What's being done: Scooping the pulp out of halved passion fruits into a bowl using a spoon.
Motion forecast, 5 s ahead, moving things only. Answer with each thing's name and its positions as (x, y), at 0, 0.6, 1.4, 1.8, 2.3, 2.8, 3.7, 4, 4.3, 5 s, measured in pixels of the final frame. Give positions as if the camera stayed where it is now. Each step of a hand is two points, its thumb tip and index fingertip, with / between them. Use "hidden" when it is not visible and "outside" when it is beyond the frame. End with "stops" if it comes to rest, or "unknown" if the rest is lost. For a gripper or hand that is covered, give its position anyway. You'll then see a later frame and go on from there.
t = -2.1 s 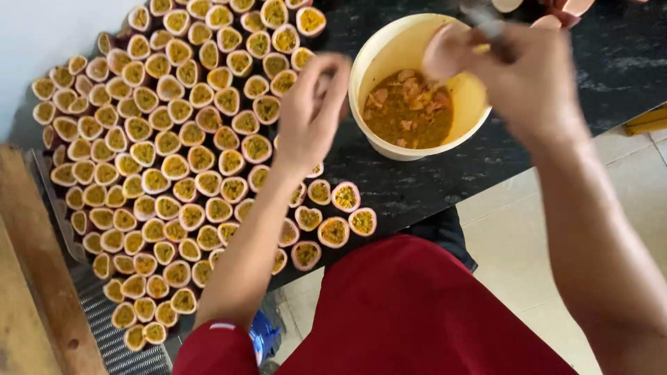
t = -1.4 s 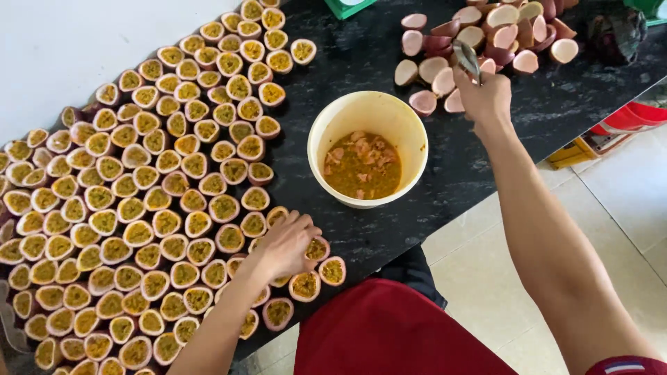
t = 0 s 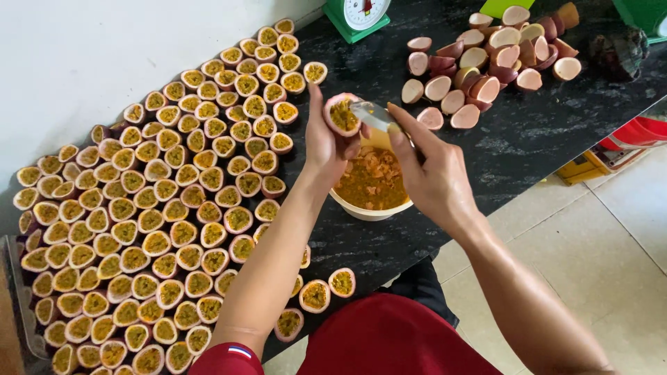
metal spoon: (373, 115) (357, 116) (372, 151) (375, 144) (395, 138) (431, 122) (463, 100) (447, 97) (415, 106) (376, 106)
passion fruit half: (343, 114) (347, 123) (361, 137) (359, 129) (352, 127) (390, 135) (430, 103) stops
passion fruit half: (342, 282) (342, 282) (342, 282) (342, 282) (342, 282) (342, 282) (325, 215) (348, 137) (351, 109) (356, 109)
left hand: (312, 85)/(360, 110) (331, 97)/(358, 113) (357, 118)/(359, 141) (356, 111)/(354, 135) (350, 98)/(361, 111) (317, 170)/(317, 165) (340, 236)/(337, 202) (330, 109)/(363, 128) (329, 84)/(363, 99) (339, 88)/(368, 98)
right hand: (394, 132)/(392, 106) (380, 133)/(377, 108) (385, 164)/(375, 143) (388, 152)/(380, 136) (402, 157)/(398, 138) (403, 138)/(408, 129) (457, 112)/(452, 124) (441, 112)/(439, 130) (412, 131)/(414, 123) (395, 124)/(395, 98)

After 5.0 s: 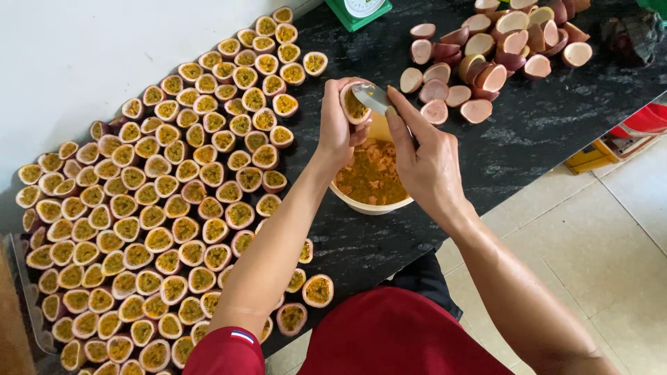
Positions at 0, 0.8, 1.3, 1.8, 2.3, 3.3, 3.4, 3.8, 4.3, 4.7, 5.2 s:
metal spoon: (373, 99) (374, 133) (376, 128) (385, 138) (400, 125) (451, 119) (464, 87) (441, 94) (374, 104) (365, 99) (366, 119)
passion fruit half: (354, 102) (365, 122) (365, 122) (368, 120) (363, 119) (438, 139) (445, 104) (448, 91) stops
passion fruit half: (296, 230) (296, 230) (296, 230) (296, 230) (296, 230) (291, 221) (292, 212) (288, 145) (343, 102) (348, 99) (361, 119)
left hand: (338, 81)/(367, 90) (360, 102)/(356, 125) (363, 97)/(362, 125) (366, 100)/(366, 120) (358, 101)/(360, 110) (299, 230)/(281, 220) (301, 227)/(283, 214) (290, 121)/(309, 134) (319, 73)/(357, 98) (331, 72)/(358, 87) (354, 90)/(369, 118)
right hand: (392, 118)/(393, 91) (387, 140)/(378, 124) (392, 138)/(386, 116) (405, 147)/(398, 138) (402, 145)/(399, 132) (448, 132)/(457, 141) (455, 103)/(464, 121) (434, 106)/(433, 115) (401, 120)/(395, 101) (388, 120)/(386, 92) (388, 126)/(381, 104)

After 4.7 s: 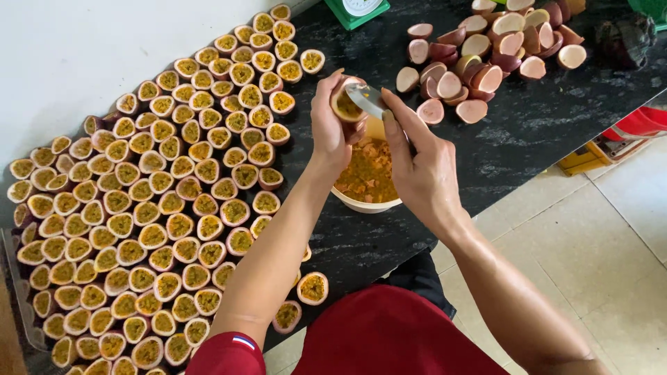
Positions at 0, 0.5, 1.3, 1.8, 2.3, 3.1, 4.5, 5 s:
metal spoon: (366, 100) (367, 121) (377, 130) (375, 143) (379, 141) (384, 110) (489, 82) (506, 45)
passion fruit half: (349, 100) (367, 121) (371, 129) (386, 127) (380, 121) (380, 125) (457, 116) (451, 80)
left hand: (331, 72)/(358, 88) (355, 91)/(370, 119) (354, 104)/(353, 133) (366, 104)/(357, 130) (360, 100)/(360, 125) (357, 107)/(365, 116) (270, 126)/(310, 143) (329, 182)/(330, 168)
right hand: (389, 122)/(388, 93) (390, 128)/(383, 105) (395, 149)/(386, 122) (392, 149)/(383, 142) (401, 152)/(395, 135) (372, 148)/(365, 149) (464, 109)/(467, 108) (486, 67)/(483, 73)

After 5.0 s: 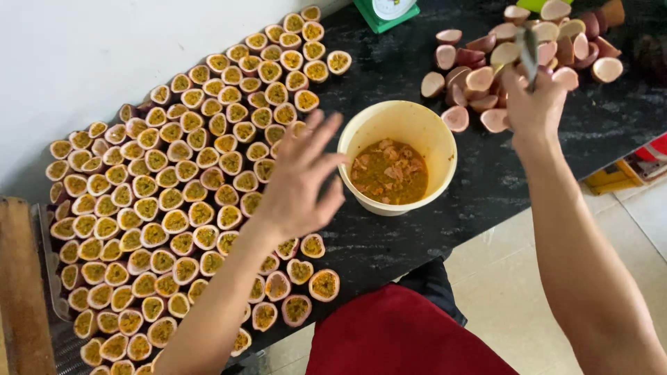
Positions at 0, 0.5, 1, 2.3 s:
metal spoon: (528, 52) (397, 129) (409, 137) (399, 126)
left hand: (342, 174)/(343, 162) (368, 189)/(363, 193) (310, 201)/(310, 186) (333, 234)/(318, 202)
right hand: (506, 72)/(503, 79) (428, 139)/(422, 115) (423, 144)/(417, 119) (413, 133)/(413, 114)

